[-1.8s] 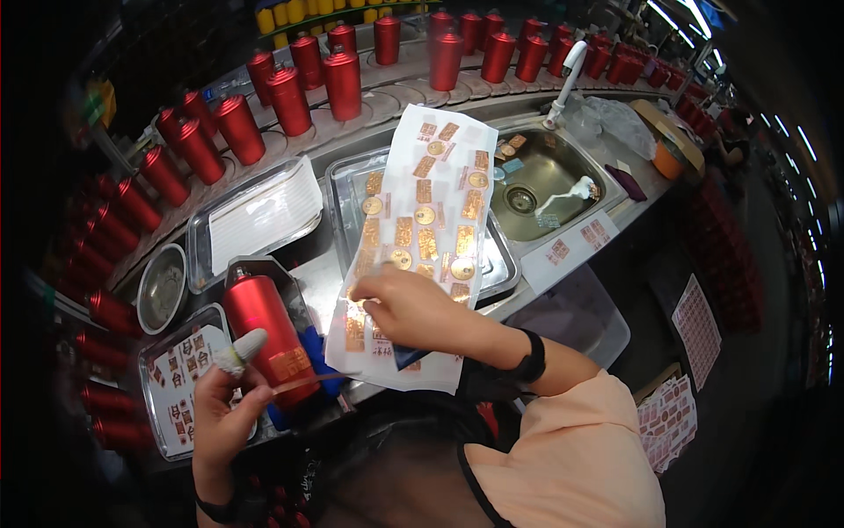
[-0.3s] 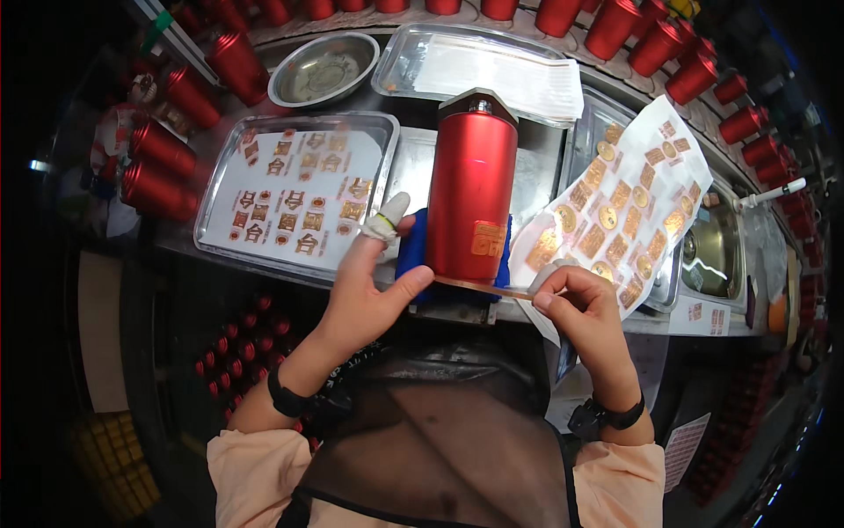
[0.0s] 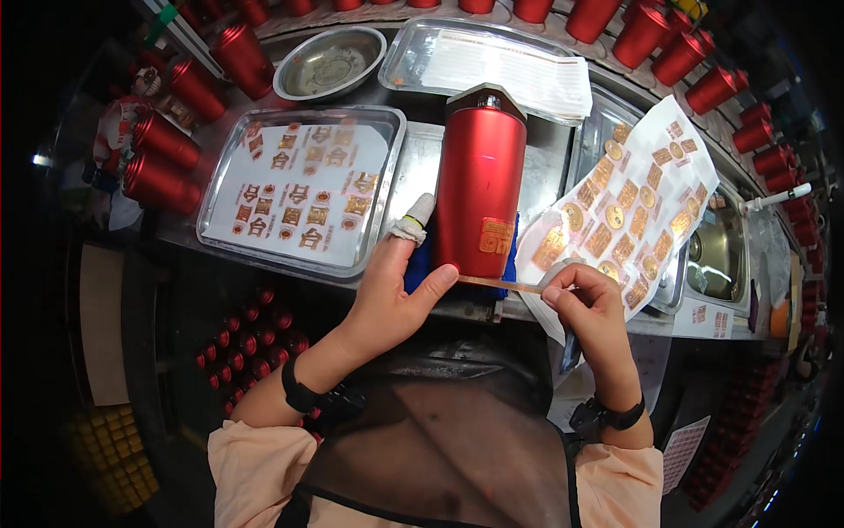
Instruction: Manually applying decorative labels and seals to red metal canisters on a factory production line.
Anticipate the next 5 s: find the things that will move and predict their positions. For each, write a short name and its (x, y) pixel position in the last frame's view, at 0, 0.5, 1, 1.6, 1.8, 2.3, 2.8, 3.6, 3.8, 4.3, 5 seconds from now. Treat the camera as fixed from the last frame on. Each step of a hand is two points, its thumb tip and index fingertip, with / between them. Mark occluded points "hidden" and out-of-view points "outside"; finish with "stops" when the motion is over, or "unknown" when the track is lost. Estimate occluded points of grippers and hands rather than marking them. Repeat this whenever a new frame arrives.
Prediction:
thin gold decal strip: (498, 282) (496, 281) (467, 279) (470, 276) (481, 278) (493, 280) (485, 281) (477, 282) (480, 280) stops
dark blue squeegee: (570, 352) (569, 349) (542, 344) (537, 338) (540, 338) (540, 336) (554, 351) (550, 353) (550, 350) (536, 339) (529, 338)
left hand: (451, 269)/(429, 200) (448, 269)/(429, 204) (417, 286)/(413, 227) (402, 298)/(419, 273) (419, 295)/(441, 274) (450, 278)/(466, 267) (435, 279)/(437, 269) (431, 277)/(431, 268) (432, 278)/(438, 270) (453, 280)/(453, 274) (462, 281)/(461, 269)
right hand: (546, 292)/(551, 298) (544, 291)/(548, 295) (522, 284)/(522, 291) (517, 281)/(518, 288) (519, 280)/(519, 287) (517, 280)/(517, 285) (530, 287)/(534, 292) (517, 288)/(522, 294) (522, 289)/(528, 293) (509, 281)/(513, 286) (505, 278)/(509, 283)

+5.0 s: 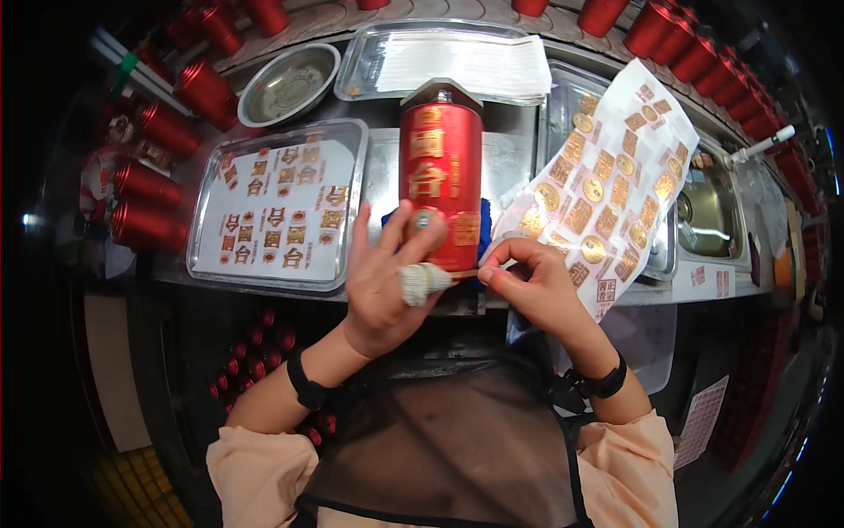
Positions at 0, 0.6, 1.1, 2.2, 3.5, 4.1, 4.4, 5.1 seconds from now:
thin gold decal strip: (463, 275) (468, 274) (470, 273) (445, 275) (466, 274) stops
left hand: (441, 278)/(436, 266) (444, 278)/(444, 270) (443, 281)/(447, 266) (432, 283)/(413, 223) (473, 254)/(462, 215) (459, 276)/(457, 236) (441, 276)/(443, 236) (429, 260)/(426, 218)

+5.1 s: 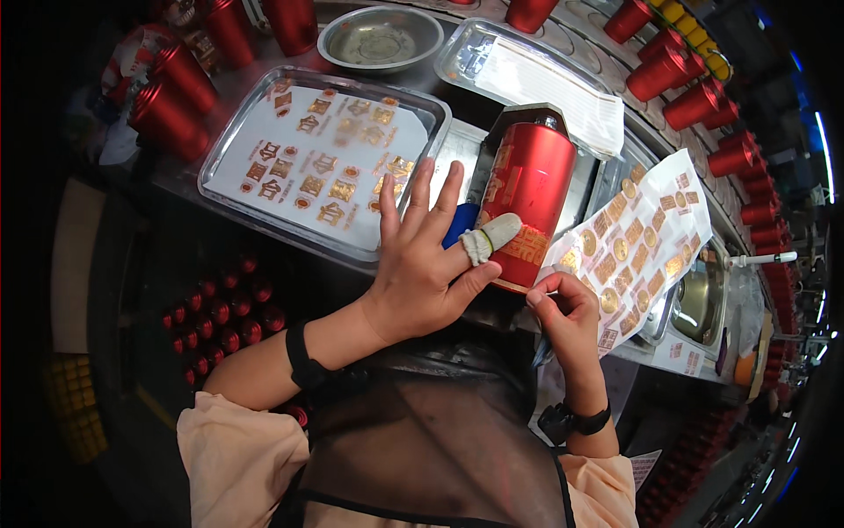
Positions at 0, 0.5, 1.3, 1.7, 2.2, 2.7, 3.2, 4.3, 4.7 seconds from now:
thin gold decal strip: (512, 286) (511, 286) (521, 289) (511, 287) (508, 288) (518, 290) (500, 284) (492, 278) (489, 275)
dark blue squeegee: (542, 350) (547, 354) (547, 351) (540, 354) (546, 357) (536, 352) (521, 352) (531, 351) hidden
left hand: (495, 266)/(502, 226) (462, 308)/(475, 274) (484, 286)/(496, 279) (486, 283)/(488, 277) (468, 279)/(480, 270) (496, 285)/(498, 278) (471, 279)/(486, 273) (495, 289)/(488, 289) (473, 279)/(517, 221)
right hand: (528, 293)/(534, 299) (533, 296)/(537, 300) (533, 293)/(537, 299) (527, 294)/(530, 299) (535, 297)/(539, 303) (523, 293)/(528, 298) (510, 292)/(529, 298) (527, 293)/(536, 281) (513, 321)/(510, 307)

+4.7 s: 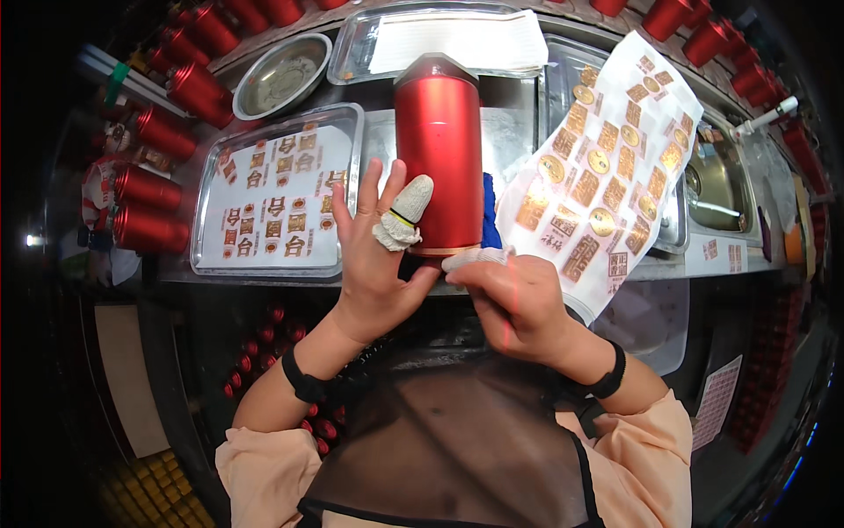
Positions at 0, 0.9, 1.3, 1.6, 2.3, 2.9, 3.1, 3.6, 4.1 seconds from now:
thin gold decal strip: (437, 251) (446, 254) (445, 254) (442, 256) (439, 257) (459, 257) (450, 259) stops
dark blue squeegee: hidden hidden (552, 253) (508, 205) (492, 252) (514, 244) (552, 215) (538, 225) (507, 228)
left hand: (431, 260)/(433, 188) (457, 255)/(430, 191) (434, 254)/(399, 188) (433, 254)/(395, 186) (449, 260)/(420, 184) (465, 254)/(457, 187) (451, 255)/(434, 184) (449, 255)/(406, 170) (439, 248)/(396, 174)
right hand: (484, 288)/(466, 276) (506, 273)/(493, 264) (548, 207)/(541, 203) (504, 210)/(519, 182) (485, 251)/(487, 231) (503, 245)/(517, 222) (539, 210)/(558, 192) (526, 211)/(546, 195) (499, 207)/(518, 196)

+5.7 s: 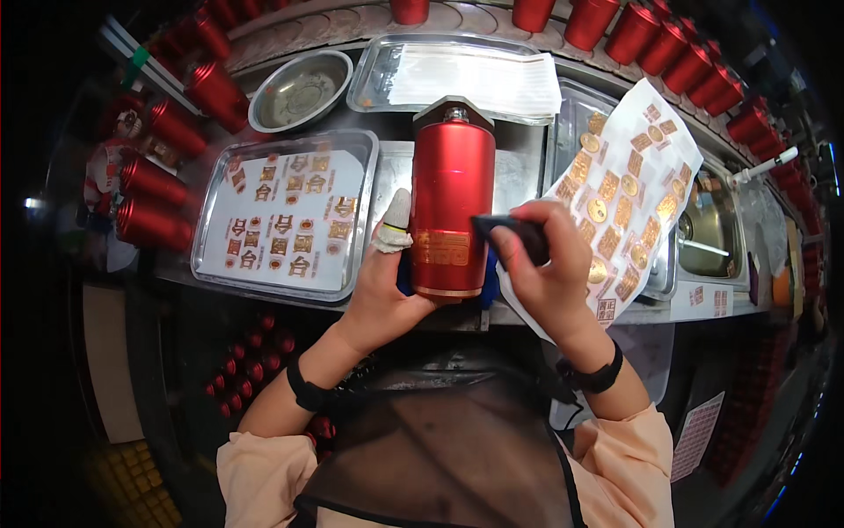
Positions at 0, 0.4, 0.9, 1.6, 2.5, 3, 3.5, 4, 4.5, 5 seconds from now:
red metal bottle: (452, 206) (459, 205) (455, 205) (444, 206) (443, 205) (435, 206) (429, 207) (458, 200) stops
thin gold decal strip: (447, 292) (459, 295) (439, 292) (430, 292) (427, 287) (419, 288) (411, 292) (436, 291) (436, 291) hidden
dark blue squeegee: (509, 238) (498, 280) (525, 281) (687, 271) (680, 261) (691, 256) (719, 294) (707, 312) (679, 349) hidden
gold square-seal decal: hidden hidden hidden hidden hidden hidden hidden hidden (635, 297) (531, 294)
left hand: (459, 295)/(420, 205) (459, 298)/(460, 230) (430, 302)/(400, 219) (420, 301)/(391, 239) (417, 296)/(385, 236) (408, 295)/(370, 235) (385, 305)/(355, 238) (403, 305)/(363, 224) (594, 309)/(637, 252) (518, 315)/(518, 242)
right hand: (502, 233)/(518, 220) (511, 291)/(510, 275) (530, 276)/(526, 253) (682, 247)/(682, 233) (672, 238)/(670, 227) (677, 232)/(669, 225) (713, 259)/(711, 246) (712, 266)/(710, 260) (649, 312)/(638, 296) (542, 296)/(549, 286)

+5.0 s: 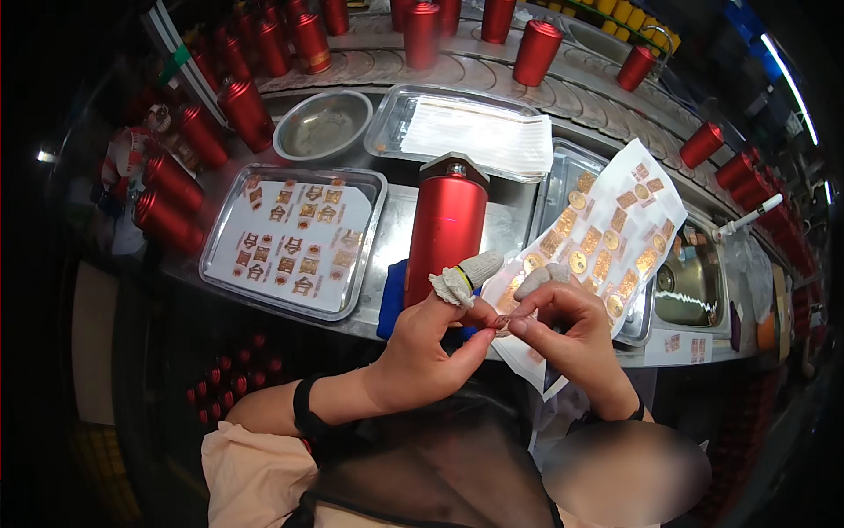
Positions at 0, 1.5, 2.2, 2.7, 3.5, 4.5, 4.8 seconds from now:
gold square-seal decal: (502, 325) (453, 237) stops
left hand: (490, 342)/(493, 279) (444, 249)/(418, 196) (445, 241)/(428, 203) (437, 241)/(420, 200) (442, 245)/(422, 204) (439, 234)/(423, 196) (440, 235)/(422, 197)
right hand: (512, 327)/(519, 319) (463, 225)/(476, 218) (457, 236)/(497, 211) stops

